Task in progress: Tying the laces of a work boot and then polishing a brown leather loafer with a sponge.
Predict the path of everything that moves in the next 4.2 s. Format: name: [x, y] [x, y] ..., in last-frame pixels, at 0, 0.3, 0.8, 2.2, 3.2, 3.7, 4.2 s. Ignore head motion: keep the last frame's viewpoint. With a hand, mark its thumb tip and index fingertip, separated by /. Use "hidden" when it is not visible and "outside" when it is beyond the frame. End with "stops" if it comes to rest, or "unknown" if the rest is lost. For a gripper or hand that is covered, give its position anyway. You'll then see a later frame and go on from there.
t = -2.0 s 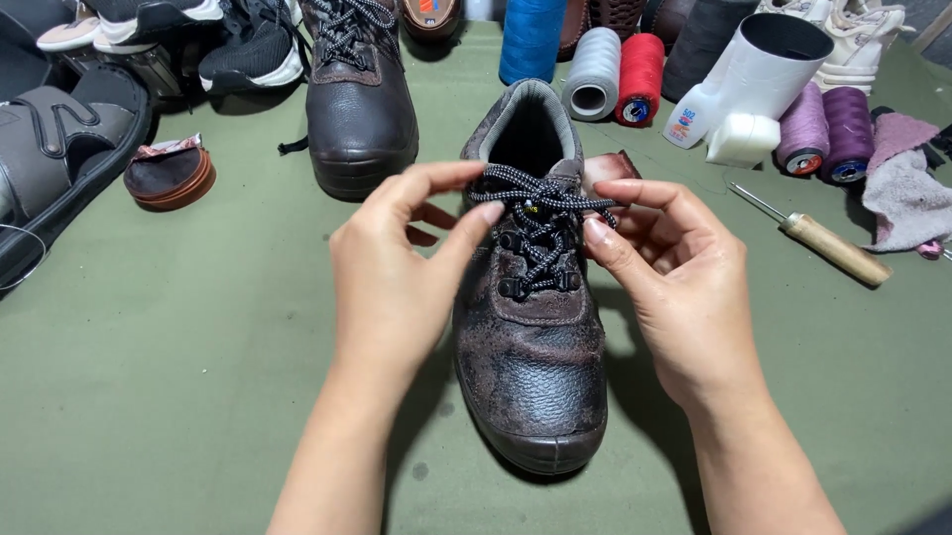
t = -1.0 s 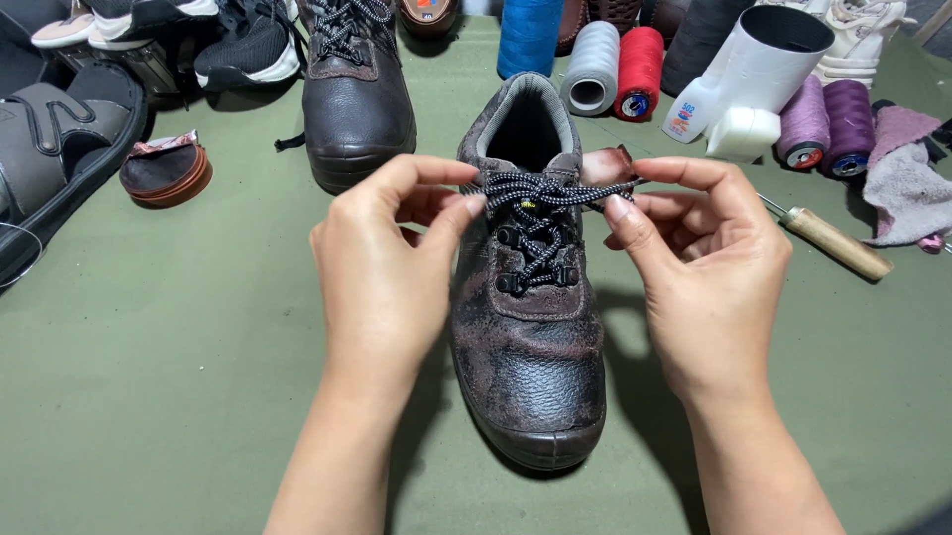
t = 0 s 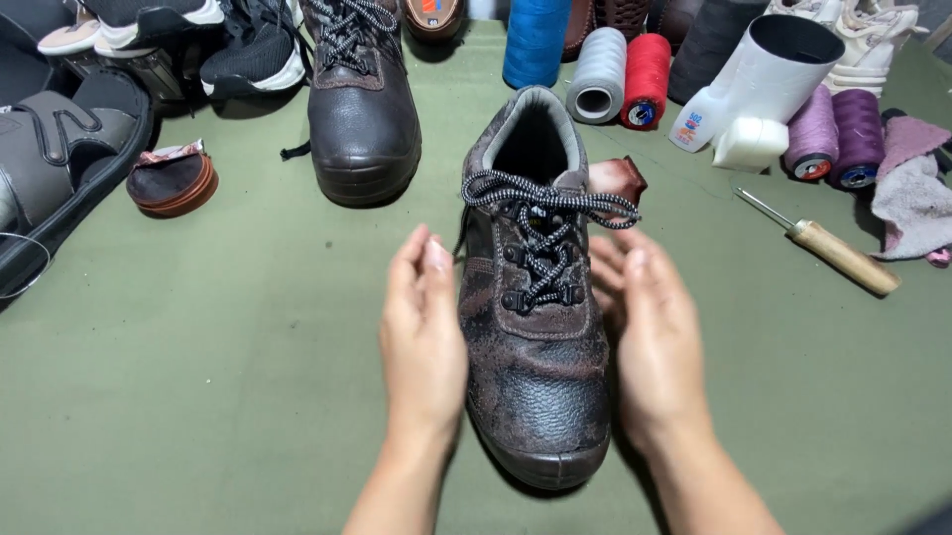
scuffed dark work boot: [537, 300] [536, 303] [535, 300] [374, 358] [425, 370] [394, 353] [345, 326]
smoother dark work boot: [361, 92] [361, 92] [361, 92] [361, 92] [356, 63] [469, 228] [473, 240]
left hand: [431, 257]/[425, 230] [480, 278]/[463, 243] [491, 290]/[463, 241] [309, 357]/[404, 322] [334, 377]/[340, 359] unknown
right hand: [639, 256]/[616, 230] [602, 274]/[577, 234] [589, 311]/[580, 277] [427, 314]/[418, 298] [307, 131]/[389, 37] [463, 308]/[495, 166] [459, 349]/[510, 207]

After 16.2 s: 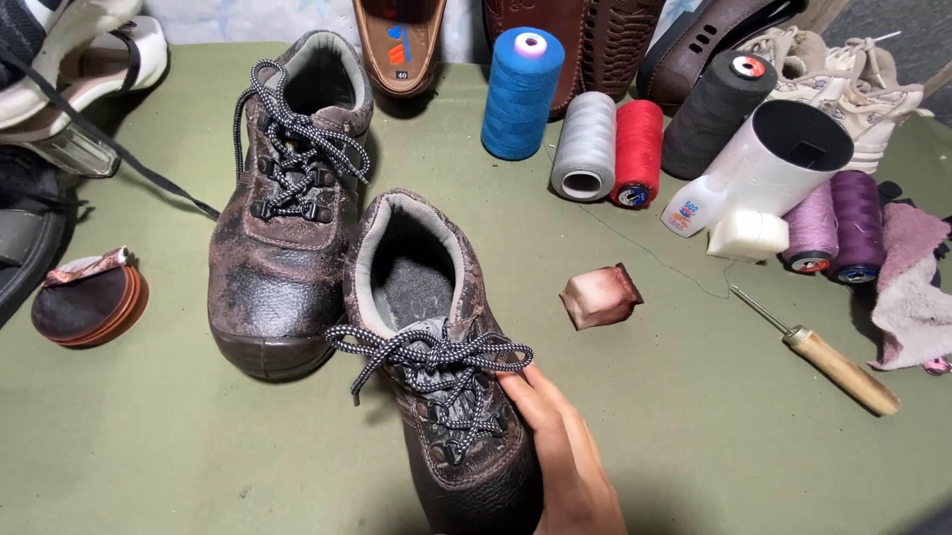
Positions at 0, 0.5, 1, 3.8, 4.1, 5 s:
smoother dark work boot: [446, 379] [449, 375] [454, 377] [446, 354] [449, 365] [468, 393]
right hand: [456, 510]/[507, 372] [435, 529]/[510, 369] [430, 531]/[513, 369] [507, 412]/[489, 366] [434, 517]/[513, 358] [456, 512]/[517, 358]

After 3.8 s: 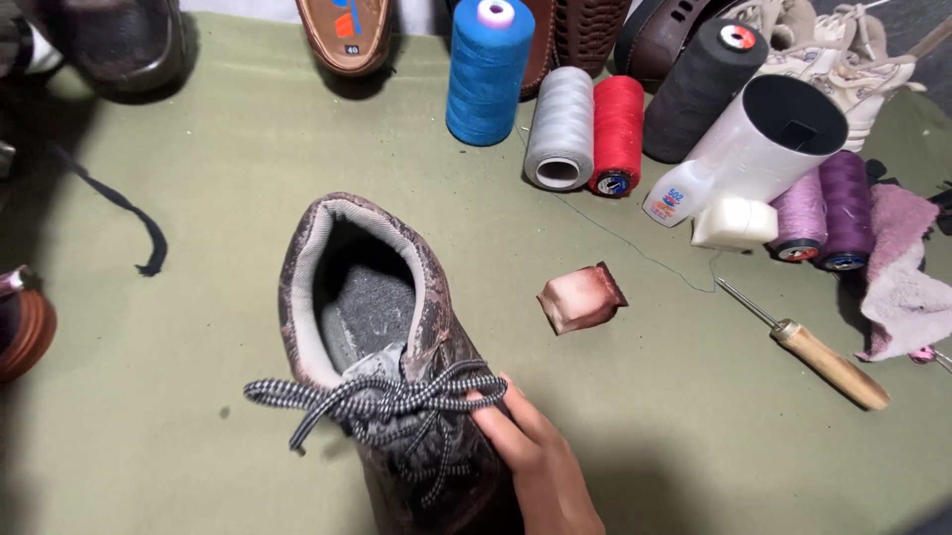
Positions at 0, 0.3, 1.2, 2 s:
smoother dark work boot: [405, 401] [407, 418] [429, 454] [440, 462]
right hand: [477, 470]/[457, 407] outside/[482, 405] outside/[486, 403] outside/[494, 454]

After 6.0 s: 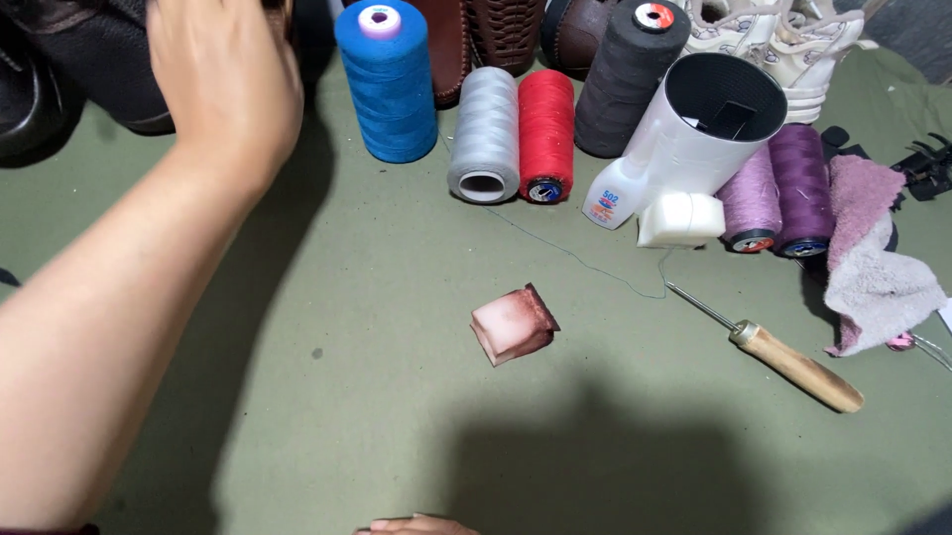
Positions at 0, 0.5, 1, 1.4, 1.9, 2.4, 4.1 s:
brown leather loafer: [439, 37] outside outside outside outside [380, 502] [379, 427]
left hand: [247, 51]/[246, 6] [363, 0]/outside outside [273, 360]/[124, 441] [281, 530]/outside outside/[384, 502] [271, 75]/[283, 81]

